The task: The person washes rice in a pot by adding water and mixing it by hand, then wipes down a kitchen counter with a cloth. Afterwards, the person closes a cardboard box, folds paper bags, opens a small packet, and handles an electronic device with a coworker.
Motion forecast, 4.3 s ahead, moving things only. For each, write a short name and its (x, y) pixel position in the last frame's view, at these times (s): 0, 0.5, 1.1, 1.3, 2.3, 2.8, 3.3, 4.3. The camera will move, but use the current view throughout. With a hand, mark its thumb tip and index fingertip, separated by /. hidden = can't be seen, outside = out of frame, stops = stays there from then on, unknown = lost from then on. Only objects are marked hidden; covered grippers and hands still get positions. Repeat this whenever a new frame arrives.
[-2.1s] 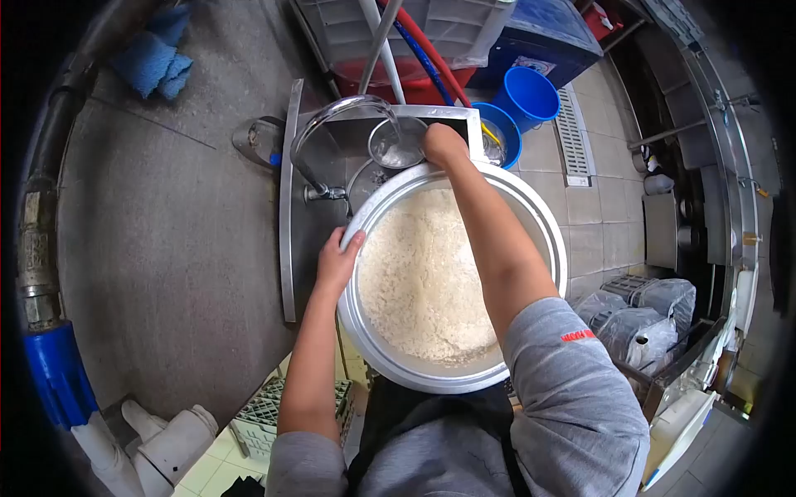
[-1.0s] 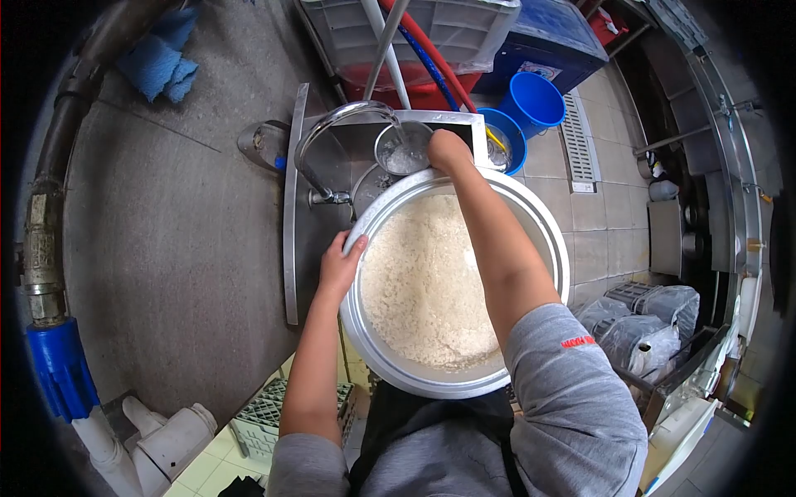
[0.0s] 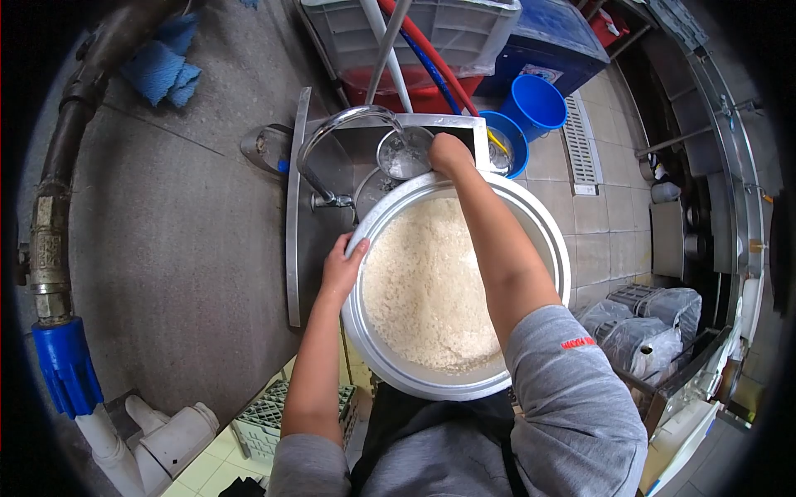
steel cup with handle: (405, 153) (406, 152) hidden hidden (433, 120) (448, 180) (492, 187) (414, 148)

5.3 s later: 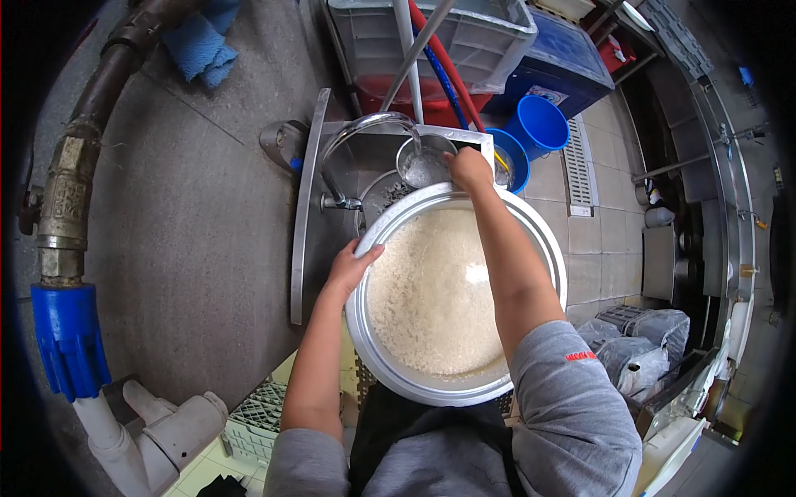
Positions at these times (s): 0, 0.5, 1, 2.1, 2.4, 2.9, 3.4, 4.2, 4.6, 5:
steel cup with handle: (425, 162) (425, 161) (425, 161) (425, 162) (424, 161) (428, 156) (434, 156) (476, 142) (479, 236) (443, 140)
left hand: (381, 249)/(367, 240) (381, 247)/(365, 238) (381, 247)/(366, 239) (382, 249)/(372, 243) (382, 244)/(373, 239) (382, 232)/(374, 231) stops
right hand: (445, 155)/(459, 164) (446, 154)/(458, 164) (446, 155)/(458, 164) (447, 157)/(458, 165) (448, 157)/(458, 163) (450, 155)/(461, 160) (457, 157)/(466, 164) (479, 176)/(487, 174) (491, 221)/(486, 203) (468, 151)/(471, 153)

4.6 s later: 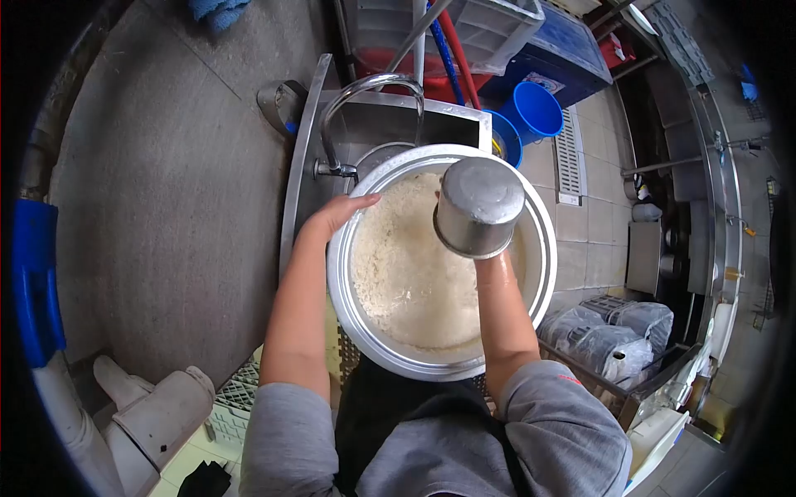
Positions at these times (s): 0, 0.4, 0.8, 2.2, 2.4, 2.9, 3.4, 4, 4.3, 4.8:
steel cup with handle: (479, 206) (444, 111) (423, 127) (422, 126) (421, 125) (422, 126) (423, 125) (417, 131) (418, 129) (420, 125)
left hand: (380, 197)/(373, 206) (378, 198)/(372, 208) (378, 198)/(371, 209) (498, 282)/(498, 252) (483, 324)/(492, 297) (413, 252)/(434, 219) (389, 330)/(378, 312) (517, 350)/(521, 325) (453, 354)/(453, 348) (420, 243)/(410, 208)
right hand: (491, 191)/(486, 174) (469, 123)/(471, 126) (449, 126)/(457, 134) (446, 121)/(454, 133) (446, 121)/(454, 132) (448, 125)/(455, 132) (453, 134)/(452, 132) (451, 128)/(451, 129) (451, 130)/(449, 129) (449, 135)/(449, 135)

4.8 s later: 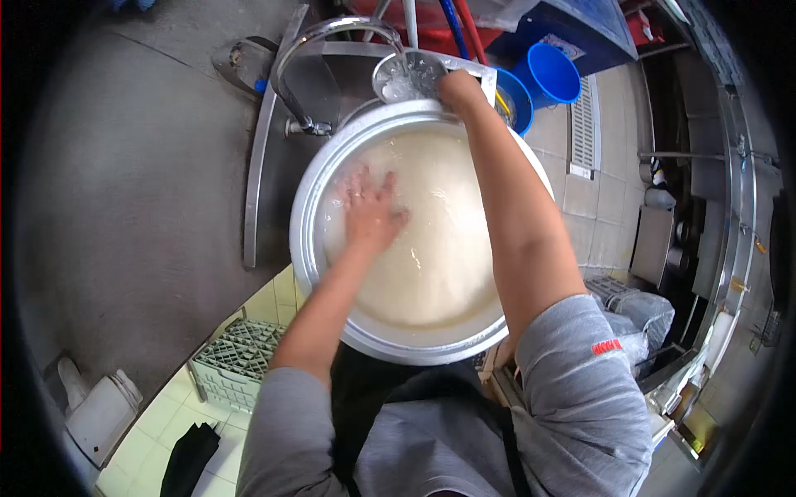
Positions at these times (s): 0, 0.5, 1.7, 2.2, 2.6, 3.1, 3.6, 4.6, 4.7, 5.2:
steel cup with handle: (408, 78) (412, 77) (479, 112) (485, 88) (418, 67) (407, 81) stops
left hand: (401, 212)/(390, 172) (471, 308)/(481, 291) (462, 290)/(456, 280) (417, 166)/(426, 157) (337, 243)/(333, 198) (468, 305)/(461, 309) (431, 174)/(430, 162) (400, 274)/(412, 259) (346, 222)/(346, 189) (419, 355)/(402, 335)
right hand: (442, 91)/(443, 90) (442, 86)/(445, 89) (471, 137)/(464, 125) (505, 90)/(496, 78) (451, 77)/(457, 77) (442, 90)/(443, 90) stops

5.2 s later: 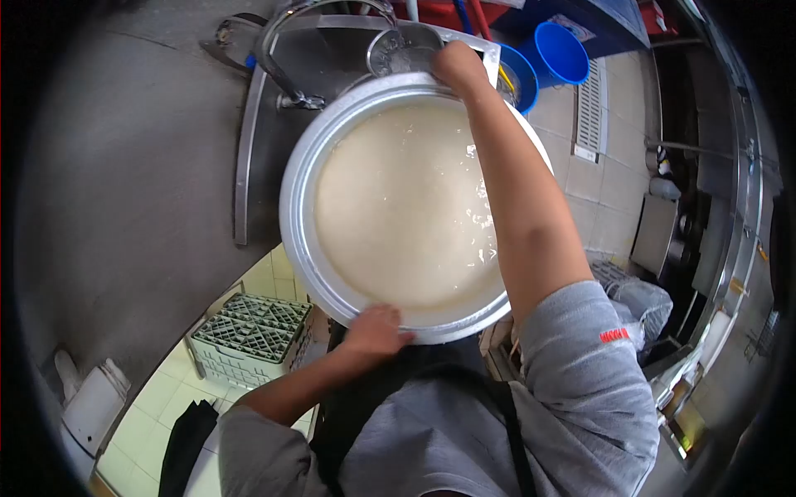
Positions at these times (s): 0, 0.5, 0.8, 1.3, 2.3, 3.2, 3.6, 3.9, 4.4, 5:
steel cup with handle: (404, 53) (404, 52) (402, 53) (403, 52) (408, 53) (469, 17) (453, 60) (469, 136) (474, 19) (409, 53)
left hand: (410, 335)/(394, 314) (432, 201)/(421, 169) (448, 204)/(427, 171) (458, 295)/(475, 277) (447, 267)/(453, 242) (440, 290)/(450, 259) (438, 275)/(458, 251) (427, 228)/(433, 195) (395, 163)/(391, 127) (491, 231)/(491, 208)
right hand: (442, 65)/(443, 64) (441, 61)/(441, 61) (439, 61)/(439, 63) (438, 62)/(439, 63) (442, 62)/(442, 66) (499, 41)/(491, 43) (457, 108)/(467, 84) (482, 130)/(458, 110) (479, 43)/(478, 40) (443, 62)/(449, 64)

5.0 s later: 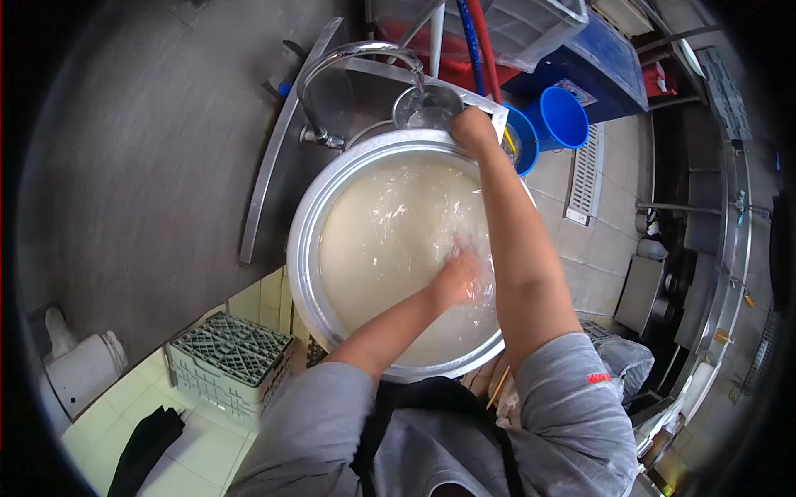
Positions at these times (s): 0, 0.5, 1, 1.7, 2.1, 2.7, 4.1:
left hand: (480, 283)/(483, 263) (388, 325)/(413, 309) (330, 290)/(327, 243) (450, 325)/(447, 321) (425, 209)/(427, 205) (471, 281)/(478, 262) (329, 167)/(329, 164)

